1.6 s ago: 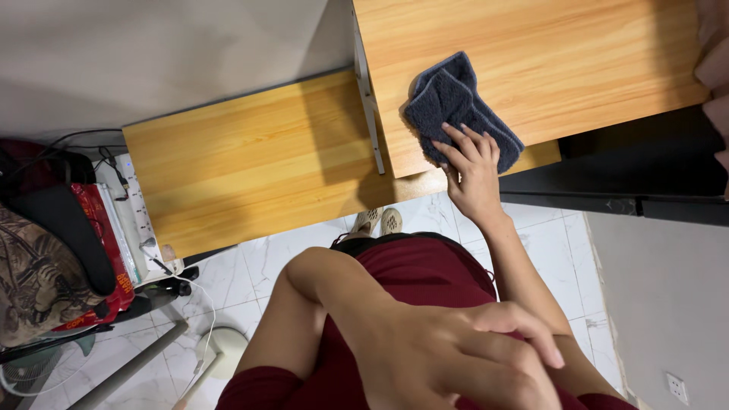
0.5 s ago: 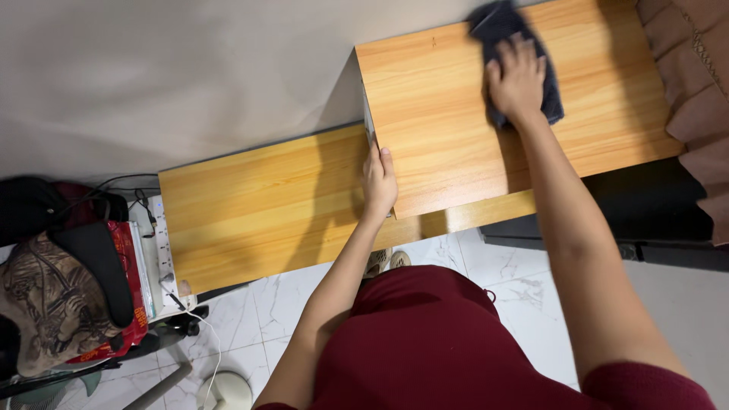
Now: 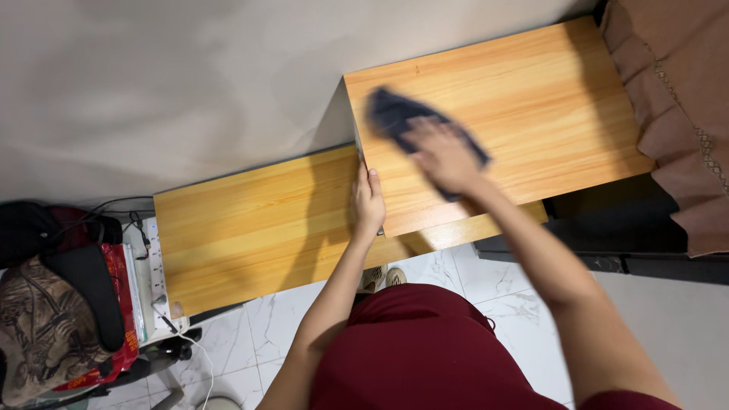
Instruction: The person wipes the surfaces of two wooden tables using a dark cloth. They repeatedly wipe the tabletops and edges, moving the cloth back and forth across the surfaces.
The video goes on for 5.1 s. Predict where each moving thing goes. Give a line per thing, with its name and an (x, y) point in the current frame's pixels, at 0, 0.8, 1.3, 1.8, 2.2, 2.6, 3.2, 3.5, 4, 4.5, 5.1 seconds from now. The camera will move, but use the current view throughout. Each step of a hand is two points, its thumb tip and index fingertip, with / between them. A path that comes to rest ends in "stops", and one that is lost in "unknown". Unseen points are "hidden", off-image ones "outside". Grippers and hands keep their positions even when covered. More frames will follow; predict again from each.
dark blue cloth: (421, 134) (369, 197) (311, 264) (213, 287) (261, 263) (280, 225) (290, 203) (336, 188) (300, 194) (240, 229) (194, 241)
left hand: (374, 171)/(365, 159) (338, 209)/(341, 187) (285, 262)/(278, 250) (184, 297)/(171, 288) (211, 253)/(207, 238) (246, 284)/(255, 271) (270, 272)/(228, 250) (271, 277)/(228, 250) (270, 277)/(228, 251) (270, 287)/(236, 264) (205, 311)/(209, 317)
right hand: (418, 151)/(412, 130) (402, 177)/(377, 180) (328, 271)/(317, 231) (237, 303)/(238, 270) (295, 243)/(295, 231) (320, 252)/(311, 244) (279, 215)/(277, 194) (317, 188)/(324, 169) (293, 200)/(287, 185) (239, 240)/(227, 226) (193, 258)/(180, 237)

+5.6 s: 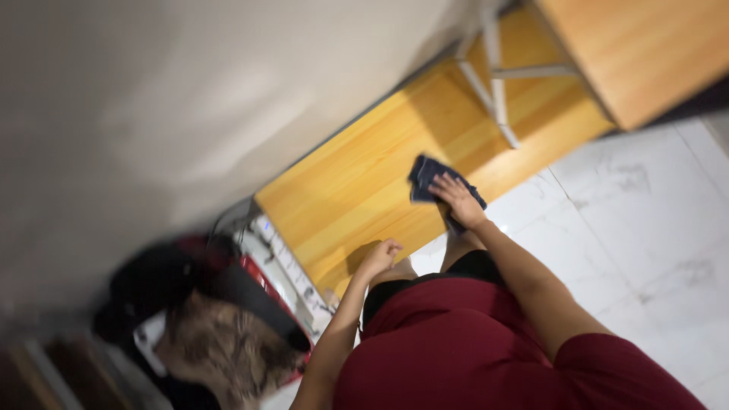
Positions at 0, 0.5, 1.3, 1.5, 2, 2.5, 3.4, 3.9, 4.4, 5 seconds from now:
dark blue cloth: (440, 183) (585, 162) (572, 125) (575, 125) (585, 122) (571, 177) (423, 184) (419, 194) (411, 194) (411, 194)
small wooden folding table: (644, 46) (644, 46) (644, 46) (644, 46) (644, 46) (644, 46) (644, 46) (644, 46) (644, 46) outside
left hand: (395, 250)/(399, 249) (511, 214)/(508, 219) (542, 149)/(545, 145) (549, 143)/(551, 143) (558, 152)/(560, 152) (493, 190)/(492, 185) (431, 236)/(411, 212) (426, 234)/(407, 211) (500, 101)/(493, 89) (581, 36)/(568, 21)
right hand: (454, 202)/(433, 183) (604, 163)/(622, 139) (603, 112)/(605, 112) (605, 110)/(607, 112) (611, 107)/(608, 107) (580, 147)/(578, 145) (438, 185)/(424, 170) (441, 206)/(430, 186) (709, 84)/(683, 80) outside

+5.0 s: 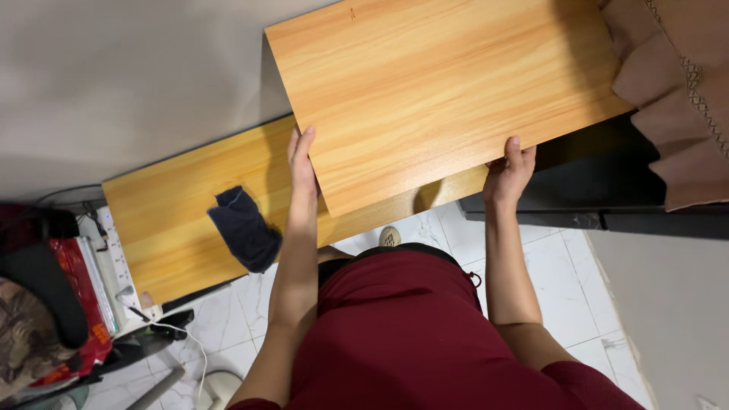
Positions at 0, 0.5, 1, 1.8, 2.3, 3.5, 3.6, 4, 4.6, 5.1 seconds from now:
dark blue cloth: (245, 230) (245, 230) (245, 230) (305, 173) (266, 164) (443, 230) (459, 204) (389, 104) (420, 104) (542, 73)
left hand: (310, 130)/(313, 114) (293, 130)/(307, 116) (243, 226)/(242, 219) (253, 262)/(216, 226) (251, 262)/(217, 225) (258, 242)/(214, 219) (267, 218)/(226, 200) (398, 137)/(378, 98) (401, 132)/(374, 98) (375, 128)/(336, 105)
right hand: (516, 135)/(516, 126) (524, 145)/(501, 125) (309, 229)/(306, 222) (281, 163)/(293, 146) (239, 164)/(233, 147) (456, 230)/(461, 213) (466, 214)/(475, 199) (391, 145)/(388, 113) (400, 122)/(404, 86) (542, 68)/(558, 31)

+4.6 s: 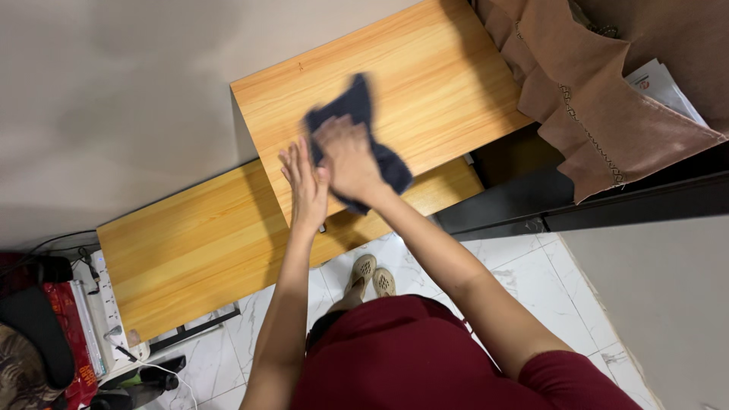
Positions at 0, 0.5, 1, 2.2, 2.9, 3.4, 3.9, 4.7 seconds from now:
dark blue cloth: (357, 142) (463, 109) (461, 109) (461, 109) (310, 171) (295, 112) (295, 151) (284, 173)
small wooden folding table: (382, 105) (382, 105) (387, 110) (369, 113) (372, 110) (378, 109) (370, 103) (377, 109)
left hand: (325, 167)/(301, 139) (309, 165)/(272, 148) (287, 160)/(284, 155) (258, 154)/(257, 153) (239, 161)/(251, 158) (240, 164)/(257, 165) (233, 161)/(253, 165) (240, 164)/(260, 162)
right hand: (331, 159)/(333, 128) (454, 105)/(461, 74) (499, 100)/(533, 93) (464, 127)/(513, 106) (300, 176)/(286, 151) (269, 135)/(267, 104) (271, 176)/(263, 145) (268, 216)/(262, 179)

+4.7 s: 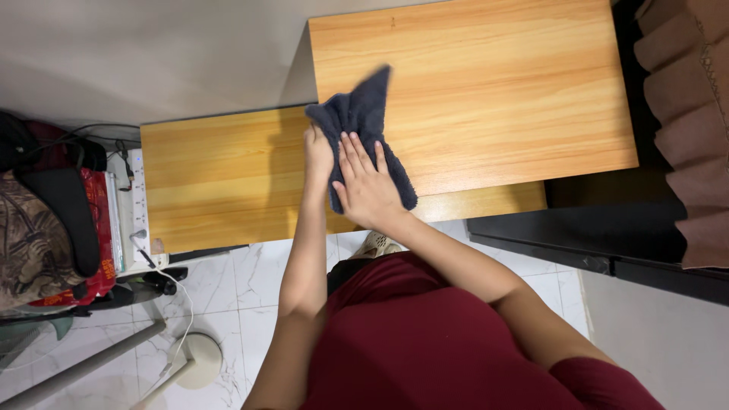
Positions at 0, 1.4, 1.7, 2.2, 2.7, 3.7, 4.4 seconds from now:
dark blue cloth: (359, 139) (430, 165) (360, 171) (573, 205) (448, 211) (413, 292) (360, 274)
small wooden folding table: (469, 97) (467, 98) (469, 93) (476, 102) (487, 104) (401, 204) (254, 258)
left hand: (316, 115)/(333, 118) (315, 116)/(328, 115) (316, 115)/(330, 113) (323, 118)/(338, 116) (331, 96)/(335, 97) (265, 253)/(255, 217) (202, 373)/(183, 345)
right hand: (341, 184)/(345, 144) (425, 207)/(402, 195) (374, 218)/(351, 201) (590, 218)/(583, 201) (479, 188)/(455, 189) (411, 291)/(412, 283) (337, 287)/(334, 272)

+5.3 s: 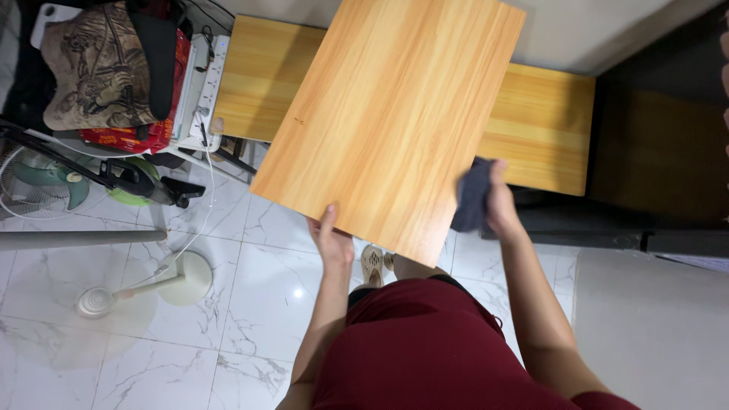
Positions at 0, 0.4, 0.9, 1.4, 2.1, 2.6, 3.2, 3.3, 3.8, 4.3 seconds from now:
dark blue cloth: (474, 197) (429, 287) (461, 275) (518, 259) (590, 163) (643, 91) (628, 82) (635, 93) (675, 149) (584, 119)
small wooden folding table: (390, 114) (431, 115) (452, 115) (484, 115) (521, 91) (508, 28) (494, 34) (492, 40) (530, 32) (538, 51)
left hand: (334, 207)/(313, 196) (387, 253)/(367, 216) (422, 303)/(430, 263) (377, 124)/(382, 119) (408, 109)/(415, 112) (435, 100)/(429, 95) (436, 118)/(422, 115) (438, 120)/(421, 117) (419, 120)/(421, 118) (411, 9)/(397, 7)
right hand: (496, 164)/(472, 168) (433, 276)/(434, 261) (499, 248)/(482, 242) (570, 222)/(558, 212) (645, 156)/(628, 150) (650, 32)/(625, 38) (630, 32)/(604, 36) (629, 36)/(604, 40) (722, 133)/(701, 116) (585, 120)/(598, 131)

